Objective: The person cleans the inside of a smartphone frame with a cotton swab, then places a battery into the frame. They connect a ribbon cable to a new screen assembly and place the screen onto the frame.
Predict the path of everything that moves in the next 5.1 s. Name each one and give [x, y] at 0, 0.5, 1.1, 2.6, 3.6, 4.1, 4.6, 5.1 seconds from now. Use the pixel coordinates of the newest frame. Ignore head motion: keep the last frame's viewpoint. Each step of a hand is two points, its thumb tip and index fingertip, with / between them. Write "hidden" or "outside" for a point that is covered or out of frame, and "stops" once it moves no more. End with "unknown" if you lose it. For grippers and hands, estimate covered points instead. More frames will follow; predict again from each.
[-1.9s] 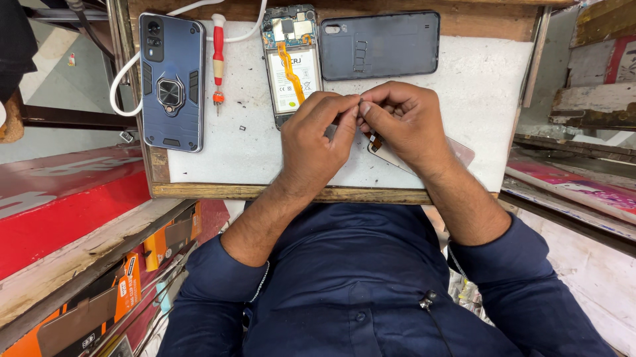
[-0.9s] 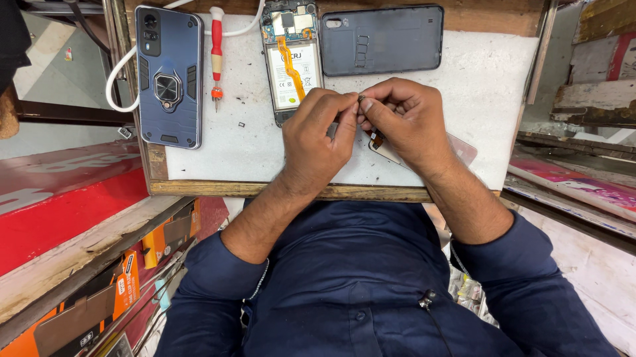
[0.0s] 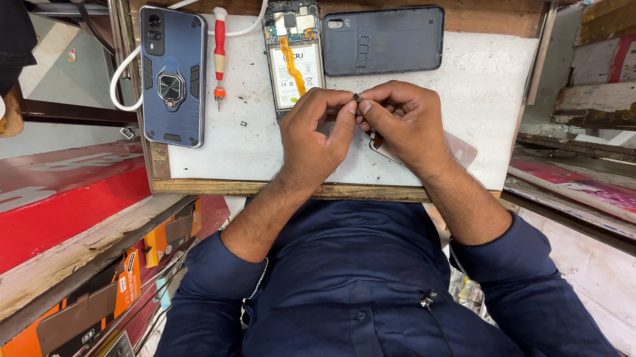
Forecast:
left hand: [352, 104]/[350, 100] [352, 106]/[353, 101] [357, 108]/[362, 98] [357, 109]/[361, 97] [362, 107]/[367, 89] [358, 106]/[359, 93] [359, 106]/[361, 97] [323, 112]/[331, 99]
right hand: [366, 105]/[360, 99] [365, 106]/[361, 103] [370, 110]/[366, 105] [367, 108]/[363, 105] [378, 105]/[373, 100] [373, 105]/[367, 97] [369, 107]/[365, 101] [367, 107]/[361, 90]

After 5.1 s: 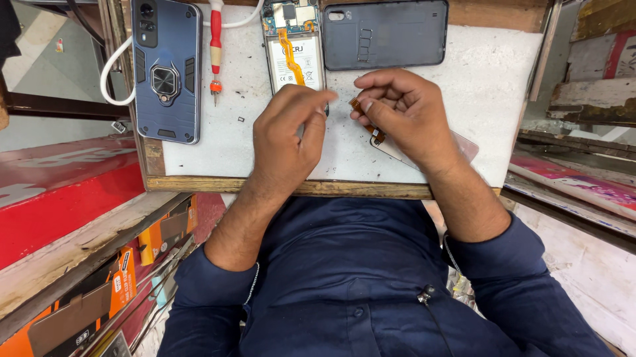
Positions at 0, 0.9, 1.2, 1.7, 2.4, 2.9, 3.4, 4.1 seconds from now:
phone screen assembly with orange ribbon cable: [423, 147] [407, 145] [403, 132] [373, 152] [355, 146] [339, 138] [332, 140] [353, 144]
left hand: [320, 106]/[329, 93] [339, 108]/[341, 105] [347, 101]/[354, 101] [348, 137]/[349, 129] [337, 176]/[322, 134] [323, 149]/[321, 126] [257, 117]/[255, 111] [331, 156]/[331, 144]
right hand: [365, 101]/[359, 84] [386, 164]/[387, 104] [371, 157]/[384, 85] [384, 138]/[394, 93] [376, 140]/[386, 98] [424, 116]/[418, 122] [368, 142]/[357, 109] [427, 117]/[408, 118]

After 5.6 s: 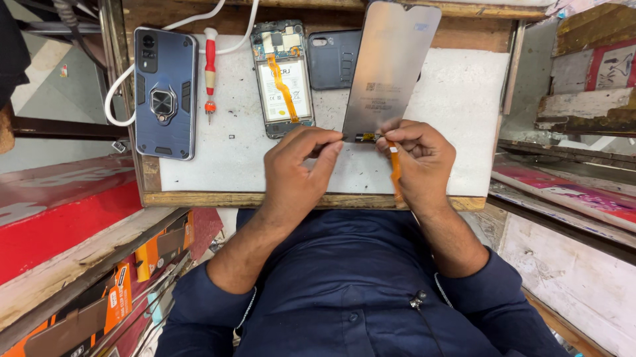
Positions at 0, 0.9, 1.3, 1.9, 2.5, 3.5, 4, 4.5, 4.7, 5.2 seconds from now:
phone screen assembly with orange ribbon cable: [390, 71] [404, 65] [397, 67] [386, 71] [378, 66] [339, 107] [325, 150] [319, 159] stops
left hand: [339, 143]/[338, 133] [352, 127]/[351, 115] [353, 132]/[347, 118] [357, 130]/[352, 121] [355, 139]/[359, 124] outside [305, 229]/[296, 109] [345, 195]/[311, 134] [350, 196]/[316, 136] [346, 192]/[306, 137]
right hand: [384, 141]/[392, 136] [386, 135]/[389, 132] [383, 137]/[385, 133] [380, 137]/[381, 135] [382, 133]/[383, 122] [388, 138]/[396, 116] [379, 114]/[379, 91] [358, 150]/[369, 128] [359, 142]/[367, 134] [371, 140]/[375, 143]

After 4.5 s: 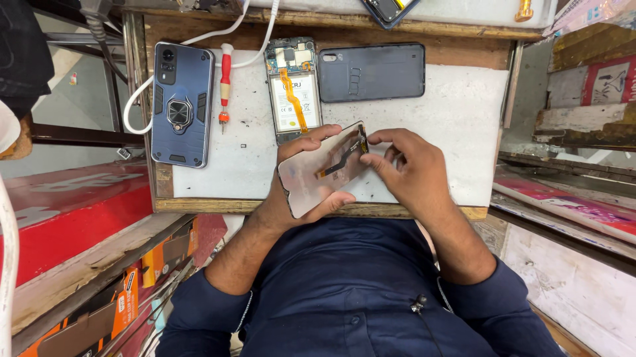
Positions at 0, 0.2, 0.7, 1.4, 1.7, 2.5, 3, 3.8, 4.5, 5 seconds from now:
phone screen assembly with orange ribbon cable: [324, 169] [326, 171] [322, 171] [328, 174] [326, 173] [335, 177] [324, 116] [326, 124] [342, 167] [337, 162]
left hand: [349, 203]/[318, 144] [354, 204]/[323, 146] [350, 200]/[313, 147] [355, 206]/[321, 154] [354, 204]/[318, 154] [339, 205]/[312, 159] [305, 133]/[303, 121] [306, 139]/[305, 123] [292, 152]/[292, 140] [330, 131]/[304, 80]
right hand: [362, 160]/[373, 139] [363, 153]/[371, 145] [375, 150]/[378, 153] [366, 151]/[376, 140] [377, 143]/[379, 142] [391, 135]/[379, 144] [383, 159]/[365, 141] [380, 171]/[379, 168] [408, 159]/[398, 151] [410, 169]/[389, 159]

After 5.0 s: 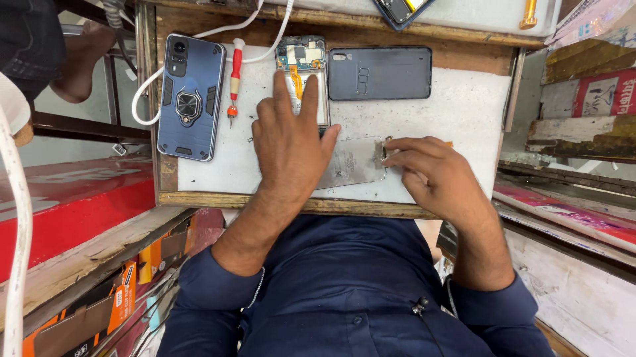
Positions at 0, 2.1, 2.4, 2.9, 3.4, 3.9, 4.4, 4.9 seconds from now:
phone screen assembly with orange ribbon cable: [338, 164] [322, 143] [324, 146] [324, 146] [326, 147] [322, 148] stops
open smartphone frame with battery: [302, 87] [289, 74] stops
left hand: [333, 133]/[309, 82] [342, 178]/[344, 157] [261, 127]/[252, 115] [247, 139]/[242, 122] [232, 99]/[224, 88] [200, 4]/outside [289, 83]/[287, 69] [377, 133]/[384, 117]
right hand: [411, 172]/[390, 162] outside [442, 141]/[451, 114] [430, 143]/[437, 132] [434, 138]/[440, 134] [422, 122]/[424, 115] [401, 131]/[397, 122] [386, 138]/[385, 130]

